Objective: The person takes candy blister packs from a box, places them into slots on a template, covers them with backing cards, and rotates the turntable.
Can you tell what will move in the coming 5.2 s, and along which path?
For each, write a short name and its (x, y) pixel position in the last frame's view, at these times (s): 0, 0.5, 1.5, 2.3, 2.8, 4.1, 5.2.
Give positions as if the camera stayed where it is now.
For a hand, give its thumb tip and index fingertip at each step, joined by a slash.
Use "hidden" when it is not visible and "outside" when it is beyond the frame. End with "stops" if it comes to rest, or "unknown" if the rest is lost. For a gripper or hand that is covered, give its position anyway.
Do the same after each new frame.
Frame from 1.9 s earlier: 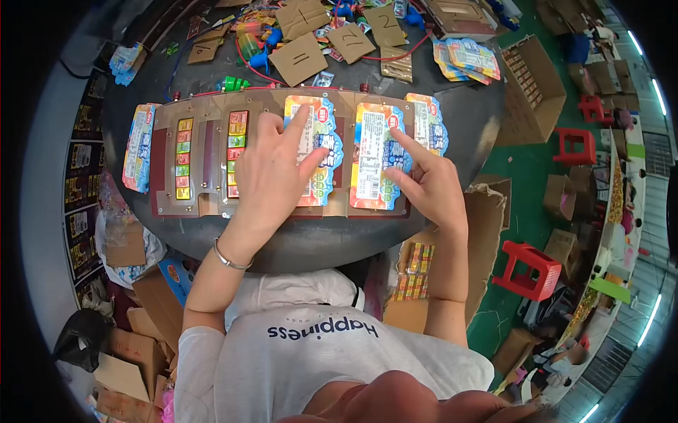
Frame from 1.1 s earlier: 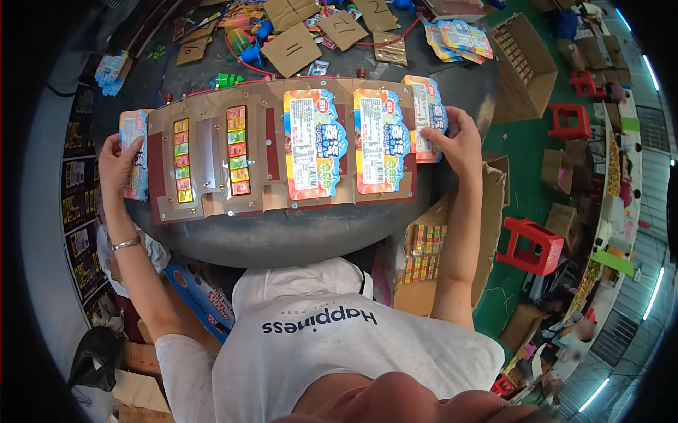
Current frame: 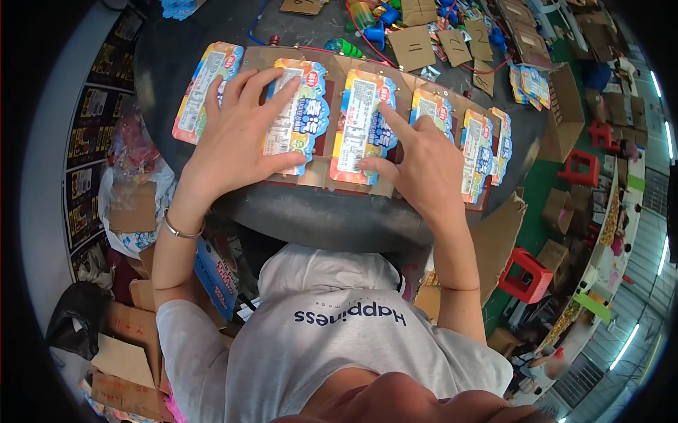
round black turntable: (360, 66) (345, 70) (294, 53) (365, 60) stops
colorful backing card: (296, 116) (273, 116) hidden hidden hidden hidden hidden
colorful backing card: (364, 127) (340, 126) hidden hidden hidden hidden hidden
candy blister pack: hidden hidden hidden hidden (494, 294) (467, 159) (467, 159)
candy blister pack: hidden hidden hidden hidden hidden (420, 158) (415, 132)
candy blister pack: hidden hidden hidden hidden hidden (391, 160) (348, 123)
candy blister pack: hidden hidden hidden hidden hidden (377, 160) (277, 109)
left hand: (293, 156)/(295, 83) (283, 279)/(284, 279) (151, 150)/(164, 148) (439, 241)/(448, 233) (482, 300)/(482, 278) (418, 183)/(419, 155) (283, 98)/(260, 96)
right hand: (367, 163)/(387, 111) (535, 141)/(527, 144) (445, 233)/(445, 224) (434, 251)/(431, 242) (499, 297)/(497, 278) (454, 164)/(450, 172) (364, 130)/(384, 136)

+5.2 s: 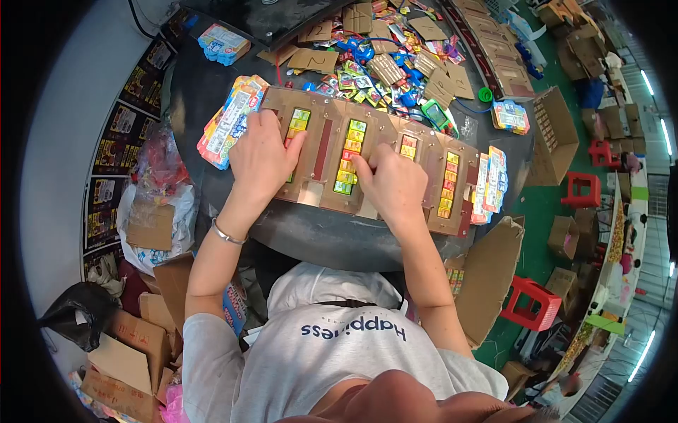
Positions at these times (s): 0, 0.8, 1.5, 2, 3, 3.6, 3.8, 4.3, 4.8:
round black turntable: (355, 97) (355, 97) (355, 97) (355, 97) (355, 97) (355, 97) (352, 111) (307, 101) (301, 88)
candy blister pack: (406, 164) (393, 170) hidden hidden hidden hidden hidden hidden hidden
colorful backing card: (495, 180) (507, 181) (454, 186) (453, 185) (453, 185) (453, 185) (453, 185) (453, 185) hidden
colorful backing card: (231, 123) (233, 114) (415, 170) (412, 168) (412, 168) (412, 168) (412, 168) (412, 168) hidden
colorful backing card: hidden hidden (281, 116) (284, 104) (302, 143) (300, 144) (300, 144) (300, 144) hidden
colorful backing card: hidden hidden (509, 181) (509, 181) (359, 158) (357, 156) (357, 156) (357, 156) hidden
left hand: (298, 134)/(280, 132) (233, 106)/(218, 95) (412, 173)/(407, 139) (287, 93)/(280, 72) (309, 137)/(300, 111) (301, 226)/(311, 179) (285, 280)/(289, 279) (211, 203)/(231, 196) (184, 180)/(191, 180)
right hand: (360, 160)/(377, 165) (513, 187)/(523, 181) (450, 216)/(469, 173) (500, 193)/(513, 180) (371, 166)/(378, 136) (446, 163)/(512, 153) (519, 171)/(521, 177) (445, 255)/(441, 244) (454, 271)/(453, 264)

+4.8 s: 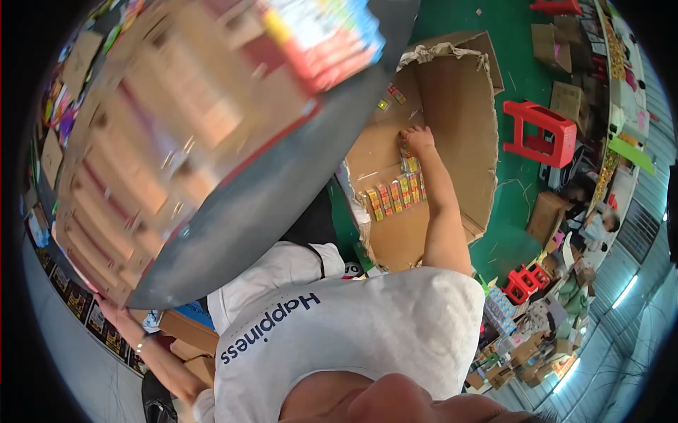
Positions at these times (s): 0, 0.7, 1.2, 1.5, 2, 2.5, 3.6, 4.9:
candy blister pack: hidden hidden (395, 271) (194, 341) (117, 176) (66, 233) (66, 233) hidden
candy blister pack: hidden hidden hidden hidden (89, 248) (105, 198) (108, 192) hidden
candy blister pack: hidden hidden hidden hidden (90, 248) (82, 259) (78, 241) (78, 241)
candy blister pack: hidden hidden hidden hidden (74, 285) (70, 293) (73, 265) (73, 265)
colorful backing card: hidden hidden hidden (59, 261) (59, 261) (59, 261) (59, 261) (98, 205)
colorful backing card: (323, 32) (323, 32) (323, 32) (323, 32) (323, 32) (323, 32) (323, 32) (247, 82)
right hand: (409, 142)/(405, 134) (404, 161)/(393, 151) (417, 266)/(397, 236) (223, 316)/(225, 291) (133, 147)/(148, 134) (86, 219)/(98, 209) unknown

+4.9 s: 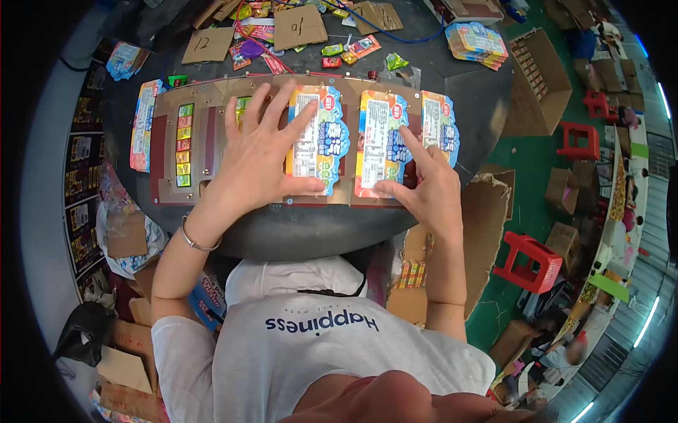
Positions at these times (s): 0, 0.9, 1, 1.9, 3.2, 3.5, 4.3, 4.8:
round black turntable: (307, 76) (307, 76) (307, 76) (296, 78) (231, 87) (272, 87) (305, 71) (305, 71)
colorful backing card: (145, 125) (126, 124) (136, 146) (194, 143) hidden hidden hidden hidden
colorful backing card: (441, 129) (468, 139) (347, 147) (255, 141) hidden hidden hidden hidden
candy blister pack: hidden hidden hidden hidden hidden (438, 248) (412, 157) (400, 129)
candy blister pack: hidden hidden hidden hidden hidden hidden (355, 176) (353, 158)
candy blister pack: hidden hidden hidden hidden hidden hidden (335, 177) (319, 161)
left hand: (318, 185)/(311, 107) (113, 135)/(111, 122) (120, 147)/(116, 115) (204, 284)/(210, 272) (110, 173)/(120, 174) (196, 127)/(186, 108) (366, 178)/(371, 161) (337, 170)/(338, 143)
right hand: (384, 188)/(407, 130) (474, 160)/(499, 135) (354, 163)/(378, 105) (494, 119)/(507, 129) (433, 230)/(431, 228) (438, 249)/(446, 239) (422, 154)/(422, 164) (363, 157)/(369, 161)

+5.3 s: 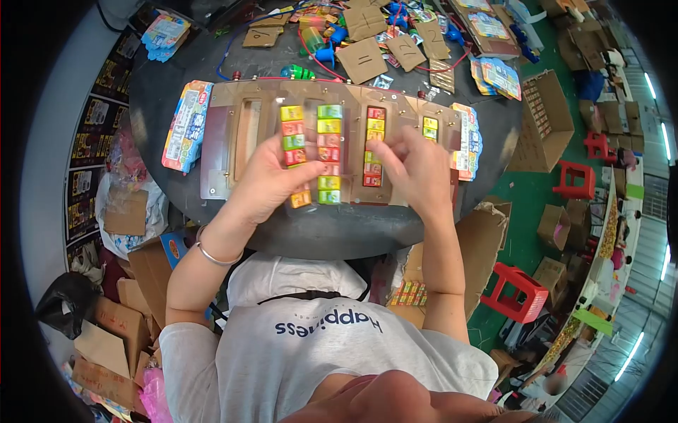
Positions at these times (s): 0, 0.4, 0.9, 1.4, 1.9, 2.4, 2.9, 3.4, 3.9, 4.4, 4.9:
round black turntable: (334, 82) (334, 82) (334, 82) (334, 82) (334, 82) (334, 82) (334, 82) (334, 82) (334, 82) (326, 93) (275, 115)
candy blister pack: (329, 154) (310, 143) (310, 138) (310, 138) (310, 138) (310, 138) (310, 138) (310, 138) hidden hidden hidden
candy blister pack: (296, 154) (246, 132) (248, 139) (248, 139) (248, 139) (248, 139) (248, 139) hidden hidden hidden hidden
colorful backing card: (186, 126) (186, 126) (186, 126) (188, 119) (391, 145) (389, 147) (379, 134) stops
colorful backing card: (466, 142) (466, 142) (466, 142) (473, 137) (437, 154) stops
colorful backing card: hidden hidden hidden hidden (225, 115) (225, 115) (186, 123) (245, 141) (258, 140) (251, 143) (251, 143)
colorful backing card: hidden hidden hidden hidden (474, 132) (474, 132) (469, 136) (341, 149) (323, 142) (317, 146) (317, 146)
left hand: (322, 165)/(324, 142) (256, 116)/(247, 119) (183, 114)/(170, 96) (173, 108)/(157, 95) (400, 143)/(390, 102) (379, 184)/(385, 120) (182, 122)/(168, 111) (250, 149)/(237, 107) (252, 157)/(247, 97) (237, 270)/(239, 274) (124, 186)/(140, 177)
right hand: (374, 145)/(390, 149) (312, 136)/(328, 144) (475, 134)/(491, 117) (473, 149)/(495, 135) (452, 158)/(454, 138) (437, 192)/(458, 144) (470, 152)/(490, 137) (352, 166)/(354, 130) (323, 169)/(332, 123) (509, 141)/(501, 137) (408, 258)/(403, 250)

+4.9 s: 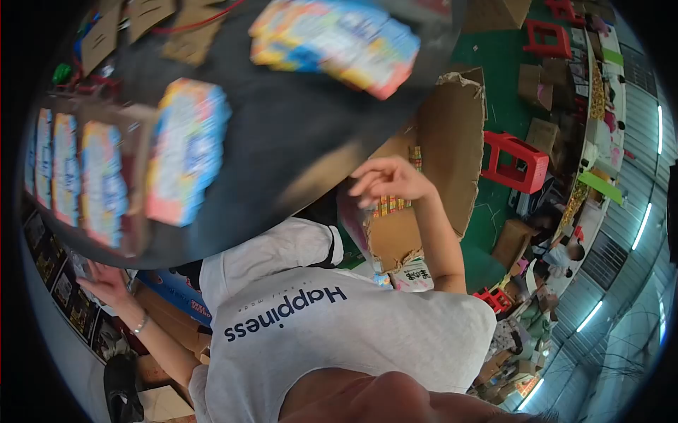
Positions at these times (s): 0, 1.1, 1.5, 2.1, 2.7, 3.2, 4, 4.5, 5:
round black turntable: (180, 85) (201, 30) (214, 10) stops
colorful backing card: hidden (307, 74) (307, 74) (307, 74) (209, 92) (193, 100) (103, 156) (78, 173) hidden
colorful backing card: hidden (208, 101) (208, 101) (208, 101) (208, 101) (213, 95) (134, 129) (94, 157) hidden
colorful backing card: hidden (90, 175) (90, 175) (90, 175) (90, 175) (90, 175) (90, 175) (89, 172) (91, 33)
colorful backing card: hidden (133, 139) (133, 139) (133, 139) (133, 139) (133, 139) (124, 145) (88, 169) hidden
bunch of candy blister packs: hidden hidden (439, 163) (212, 296) (121, 295) (119, 299) (123, 307) (123, 307) (108, 313)
left hand: (82, 274)/(89, 252) (45, 244)/(50, 239) (316, 312)/(322, 243) (222, 304)/(229, 266) (114, 293)/(107, 273) (112, 295)/(105, 279) (115, 303)/(110, 291) (116, 301)/(110, 293) (101, 309)/(94, 299)
right hand: (373, 182)/(363, 172) (419, 155)/(418, 154) (442, 166)/(439, 158) (383, 92)/(390, 67) (219, 75)/(250, 76) (239, 145)/(180, 154) (134, 185)/(101, 195) (104, 226)/(84, 227) unknown

